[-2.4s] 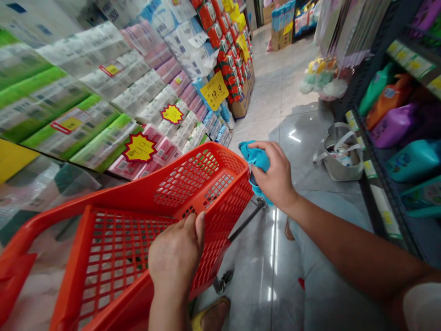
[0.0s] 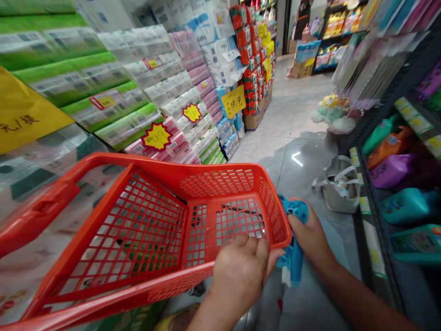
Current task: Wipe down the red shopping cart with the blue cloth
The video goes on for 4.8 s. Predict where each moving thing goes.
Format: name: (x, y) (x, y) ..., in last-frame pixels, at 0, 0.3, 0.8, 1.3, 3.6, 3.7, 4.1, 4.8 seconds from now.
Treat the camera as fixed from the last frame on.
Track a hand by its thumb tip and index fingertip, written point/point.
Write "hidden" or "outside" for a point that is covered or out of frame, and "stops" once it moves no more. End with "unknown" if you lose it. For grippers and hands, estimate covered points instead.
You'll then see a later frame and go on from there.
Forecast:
red shopping cart: (176, 225) (177, 232) (182, 223) (181, 204) hidden hidden (161, 266) (175, 237)
blue cloth: (293, 234) (307, 235) (292, 273) (266, 216) (270, 267) (272, 279) (264, 322) (238, 276)
left hand: (279, 252)/(263, 259) (295, 300)/(271, 299) (252, 293)/(234, 304) (241, 276)/(231, 288) unknown
right hand: (287, 215)/(288, 205) (297, 214)/(296, 205) (286, 241)/(290, 229) (269, 234)/(260, 216) (263, 247)/(258, 236) (263, 258)/(258, 247) (257, 307)/(250, 294) (242, 281)/(238, 266)

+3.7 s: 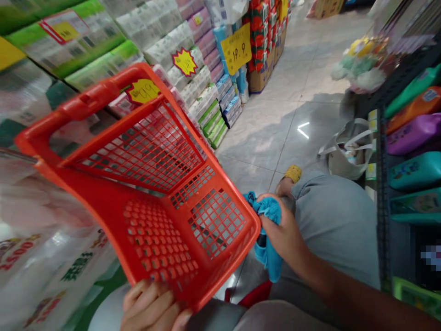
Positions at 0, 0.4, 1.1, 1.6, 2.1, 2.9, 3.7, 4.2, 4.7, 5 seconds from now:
red shopping cart: hidden (157, 218) (169, 193) (193, 163) (201, 147) (198, 148) (182, 154) (186, 156) (189, 153) (189, 153)
blue cloth: (269, 230) (258, 262) (235, 227) (230, 241) (211, 223) (204, 252) (233, 166) (235, 174) (225, 191) (240, 183)
right hand: (261, 213)/(256, 203) (253, 251)/(246, 242) (239, 231)/(236, 219) (229, 232)/(226, 222) (215, 209)/(212, 202) (208, 240)/(204, 233) (234, 167)/(235, 158) (235, 170)/(235, 163) (232, 184)/(235, 175) (247, 175)/(249, 167)

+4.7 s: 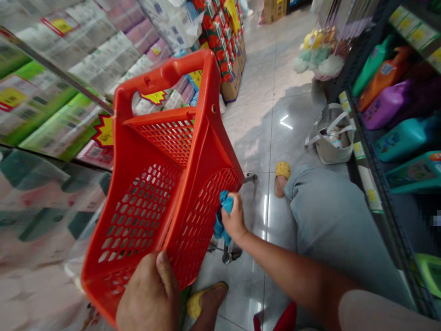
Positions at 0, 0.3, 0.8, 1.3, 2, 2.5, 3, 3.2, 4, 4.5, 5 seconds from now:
red shopping cart: (172, 188) (173, 187) (160, 192) (143, 203) (145, 219) (153, 225) (162, 230) (181, 215) (191, 207) stops
blue cloth: (223, 213) (237, 199) (229, 177) (217, 172) (193, 143) (205, 112) (165, 129) (162, 133) (151, 144) (160, 149) (164, 159)
left hand: (159, 256)/(162, 269) (156, 263)/(158, 280) (176, 220)/(177, 232) (171, 228)/(176, 230) (175, 247)/(188, 240) unknown
right hand: (229, 203)/(228, 194) (242, 189)/(242, 179) (233, 160)/(233, 149) (220, 156)/(221, 144) (203, 131)/(194, 127) (208, 108)/(207, 107) (152, 127)/(153, 123) (148, 132)/(150, 128) (137, 145)/(137, 134) (148, 136)/(156, 135) (157, 167)/(160, 164)

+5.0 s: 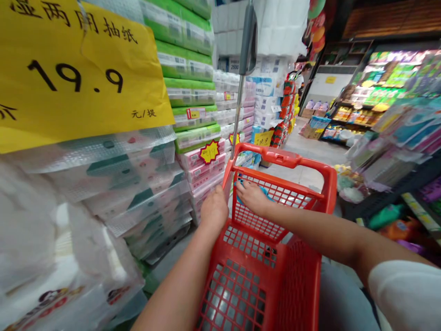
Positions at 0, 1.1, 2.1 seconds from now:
red shopping cart: (262, 244) (268, 243) (271, 244)
left hand: (221, 197)/(221, 192) (227, 195)/(228, 193) (234, 195)/(234, 193)
right hand: (242, 194)/(239, 191) (245, 197)/(245, 196) (253, 187)/(249, 183)

